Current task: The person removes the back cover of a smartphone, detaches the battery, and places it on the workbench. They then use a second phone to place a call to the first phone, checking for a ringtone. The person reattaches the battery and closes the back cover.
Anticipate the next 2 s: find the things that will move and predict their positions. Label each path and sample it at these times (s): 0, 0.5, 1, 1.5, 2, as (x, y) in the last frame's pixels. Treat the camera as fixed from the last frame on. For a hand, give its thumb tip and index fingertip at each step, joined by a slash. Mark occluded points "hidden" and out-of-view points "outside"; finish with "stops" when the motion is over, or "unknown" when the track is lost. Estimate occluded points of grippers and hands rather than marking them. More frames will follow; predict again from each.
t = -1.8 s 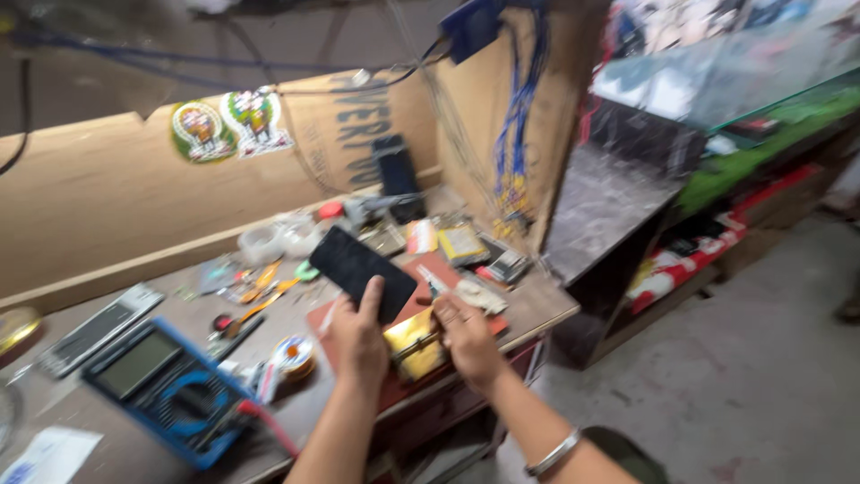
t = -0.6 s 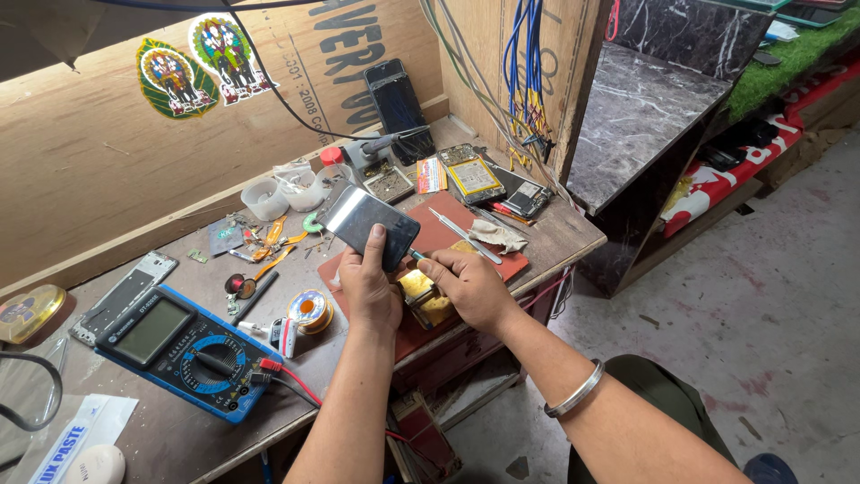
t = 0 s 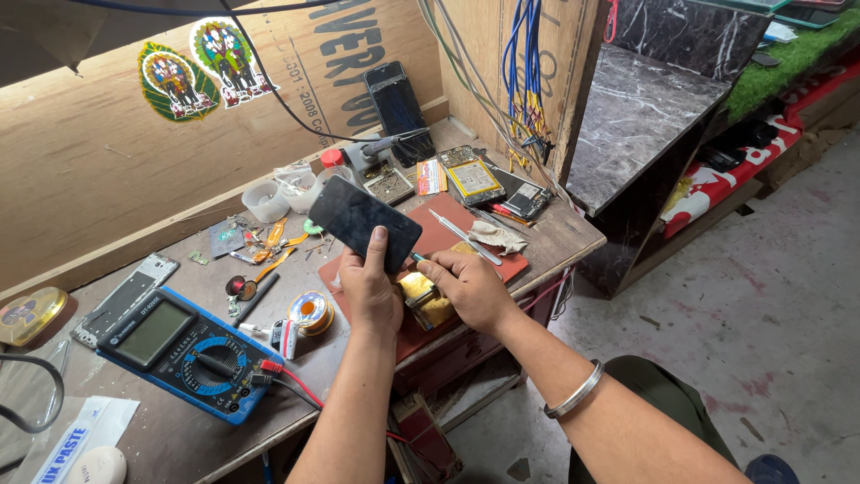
black smartphone with dark screen: (364, 225) (361, 219) (379, 214) (413, 207) (412, 206)
black charging cable: (417, 258) (419, 261) (432, 277) (450, 282) (446, 282)
left hand: (378, 229)/(380, 227) (386, 233)/(376, 223) (405, 250)/(388, 221) (410, 241)/(409, 218) (420, 245)/(411, 223)
right hand: (422, 265)/(431, 284) (423, 268)/(416, 272) (430, 257)/(425, 262) (445, 249)/(437, 245) (444, 249)/(437, 247)

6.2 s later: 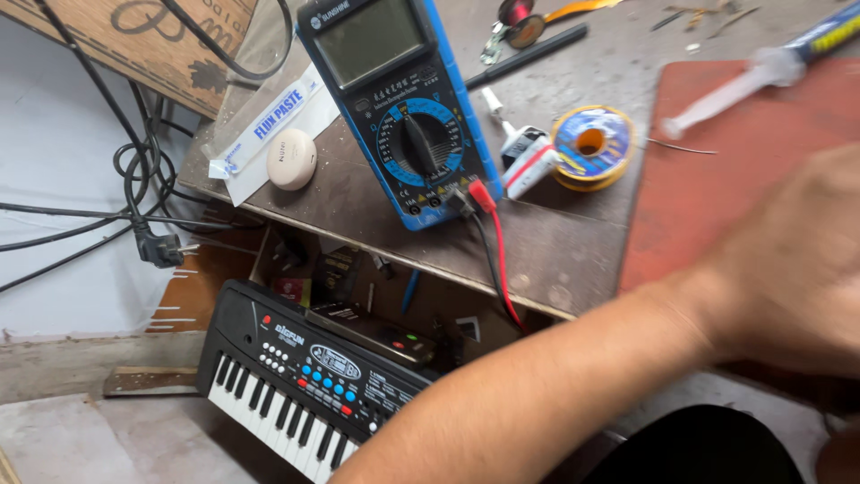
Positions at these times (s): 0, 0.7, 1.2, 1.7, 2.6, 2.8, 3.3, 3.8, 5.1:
smartphone with lit screen: (376, 332) hidden hidden hidden (395, 404) (381, 400) (331, 460) (367, 337) (384, 304)
left hand: outside outside (563, 448)/(490, 412) (376, 398)/(309, 353) (356, 368)/(263, 312) (355, 371)/(227, 315) (258, 461)/(108, 350) (345, 298)/(227, 243) (408, 336)/(229, 245)
right hand: (815, 231)/(812, 216) outside unknown

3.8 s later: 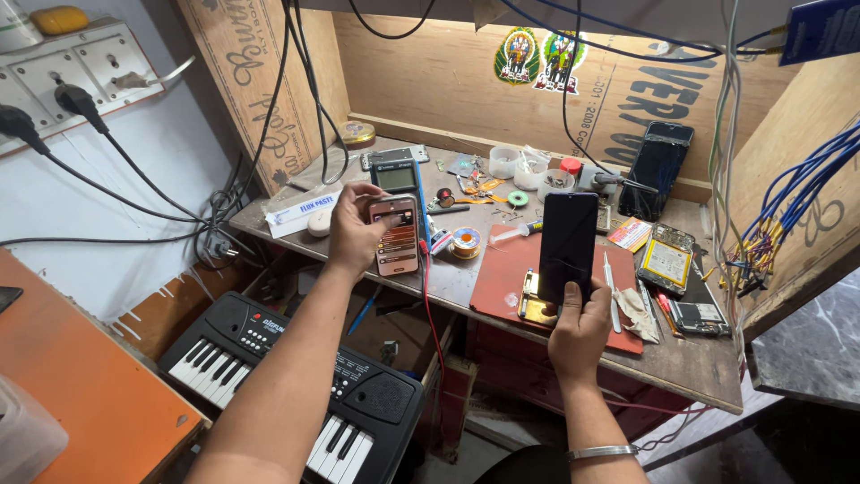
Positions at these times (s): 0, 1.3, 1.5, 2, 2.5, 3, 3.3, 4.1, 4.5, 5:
smartphone with lit screen: (395, 235) (399, 232) (403, 238) (402, 244) (401, 244) (404, 282) (405, 288) (432, 228) (423, 224) (406, 225)
left hand: (399, 215)/(380, 189) (399, 253)/(377, 191) (394, 256)/(367, 194) (411, 296)/(370, 220) (396, 279)/(364, 220) (416, 256)/(387, 234) (417, 254)/(393, 247) (406, 193)/(394, 193) (426, 188)/(402, 186) (409, 181)/(388, 175)

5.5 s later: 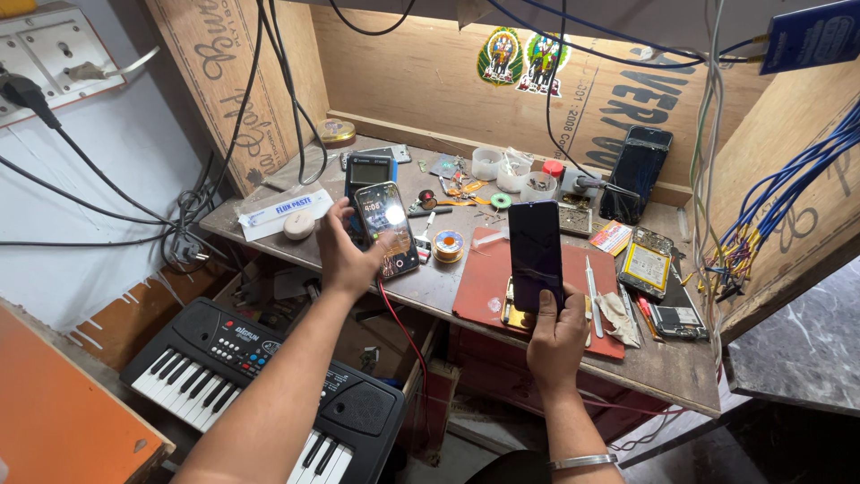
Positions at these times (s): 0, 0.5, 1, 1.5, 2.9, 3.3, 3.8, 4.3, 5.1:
left hand: (390, 236)/(344, 199) (402, 260)/(347, 222) (404, 258)/(355, 227) (396, 254)/(353, 230) (396, 262)/(356, 235) stops

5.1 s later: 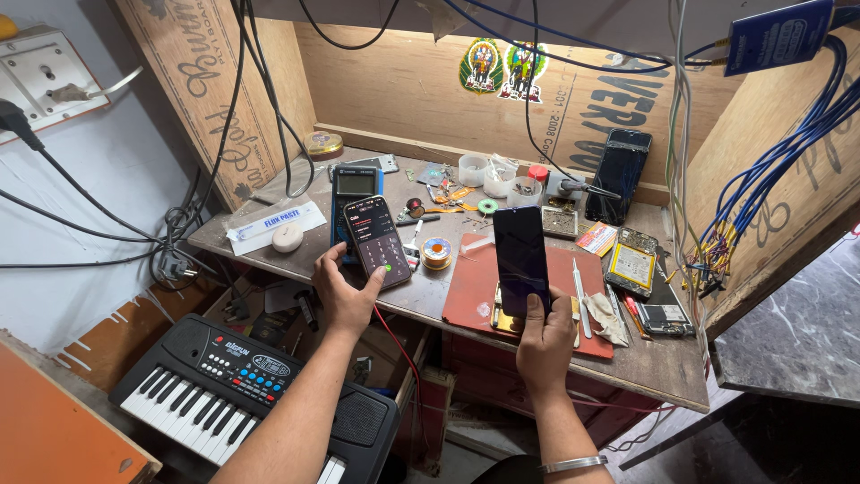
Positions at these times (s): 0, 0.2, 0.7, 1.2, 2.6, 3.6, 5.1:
left hand: (382, 272)/(343, 245) (382, 271)/(343, 245) (383, 272)/(343, 245) (382, 271)/(342, 245) (380, 272)/(343, 246) (369, 236)/(336, 221) (357, 230)/(322, 227)

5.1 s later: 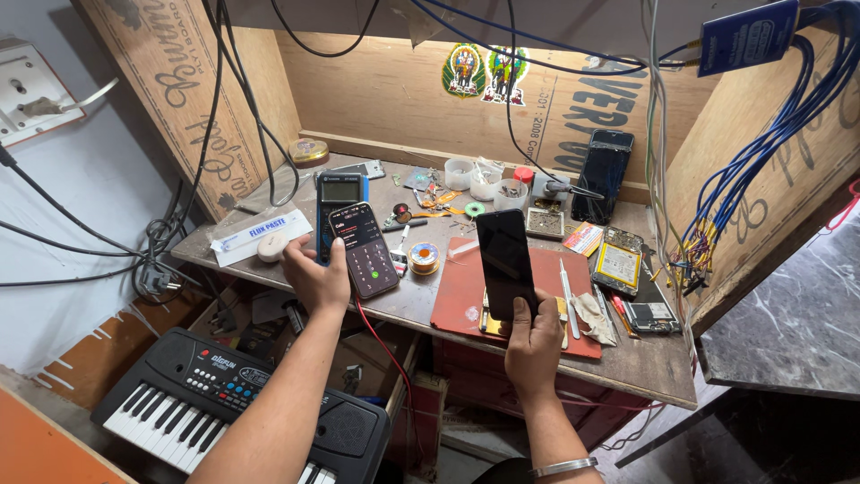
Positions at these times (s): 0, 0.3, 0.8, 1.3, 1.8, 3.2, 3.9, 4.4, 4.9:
left hand: (341, 238)/(306, 236) (339, 255)/(304, 247) (356, 272)/(315, 256) (364, 273)/(320, 254) (453, 232)/(445, 214) (507, 276)/(513, 253) (503, 264)/(514, 242) (511, 274)/(522, 252) (512, 258)/(530, 252)
right hand: (521, 299)/(521, 295) (520, 298)/(521, 296) (520, 298)/(522, 295) (518, 298)/(520, 296) (530, 292)/(525, 290) (517, 290)/(513, 284) (534, 300)/(546, 285) (517, 304)/(529, 289) (530, 300)/(535, 291)

